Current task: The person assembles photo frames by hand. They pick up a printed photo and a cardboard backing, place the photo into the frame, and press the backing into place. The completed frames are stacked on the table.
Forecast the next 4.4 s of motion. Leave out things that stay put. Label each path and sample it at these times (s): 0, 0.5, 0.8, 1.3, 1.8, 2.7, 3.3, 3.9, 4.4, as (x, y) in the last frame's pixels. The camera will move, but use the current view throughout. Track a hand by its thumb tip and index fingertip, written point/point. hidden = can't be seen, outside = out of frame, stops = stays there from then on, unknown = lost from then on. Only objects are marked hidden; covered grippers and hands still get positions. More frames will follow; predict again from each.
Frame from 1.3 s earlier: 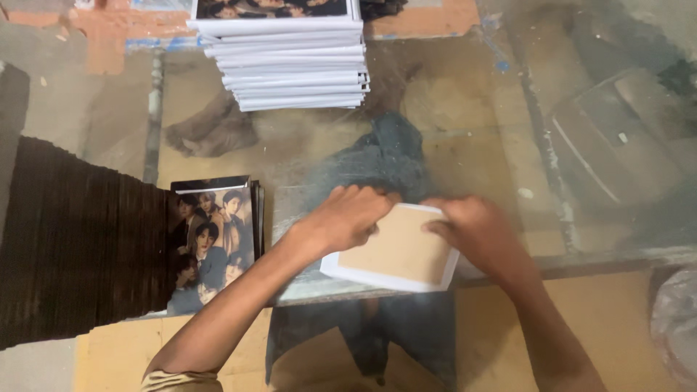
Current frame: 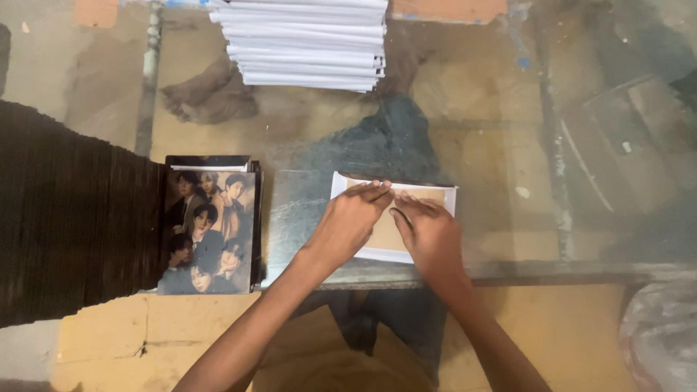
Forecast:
cardboard backing with white-edged photo wrap: (393, 219) (390, 218) (388, 220) (391, 225) (381, 216) (386, 224) (410, 293) (400, 245) (396, 222)
left hand: (364, 218)/(388, 194) (381, 210)/(386, 189) (405, 202)/(389, 195) (392, 239)/(363, 175) (357, 212)/(384, 167) (409, 177)/(384, 162) (391, 271)/(424, 193) (360, 225)/(377, 213) (350, 199)/(354, 179)
right hand: (393, 213)/(400, 197) (396, 232)/(434, 180) (399, 237)/(452, 185) (398, 247)/(455, 192) (382, 234)/(410, 174) (382, 240)/(471, 201) (452, 299)/(451, 295) (438, 222)/(428, 201) (439, 208)/(433, 187)

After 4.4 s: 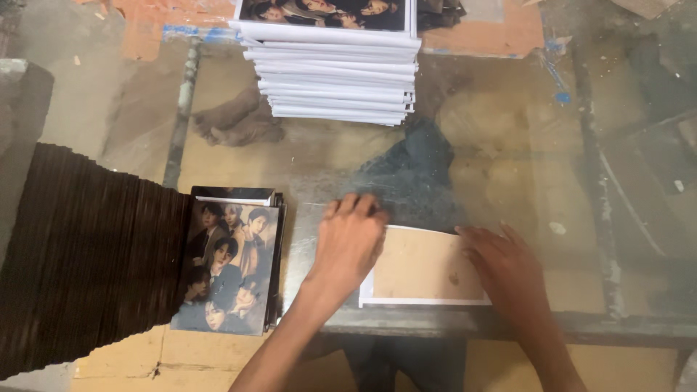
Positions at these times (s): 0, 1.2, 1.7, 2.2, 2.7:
left hand: (379, 239)/(383, 219) (395, 257)/(407, 234) (362, 228)/(364, 221) (423, 274)/(410, 222) (421, 231)/(403, 216)
right hand: (469, 252)/(463, 230) (423, 280)/(447, 228) (424, 288)/(462, 236) (426, 287)/(470, 235) (404, 289)/(453, 233)

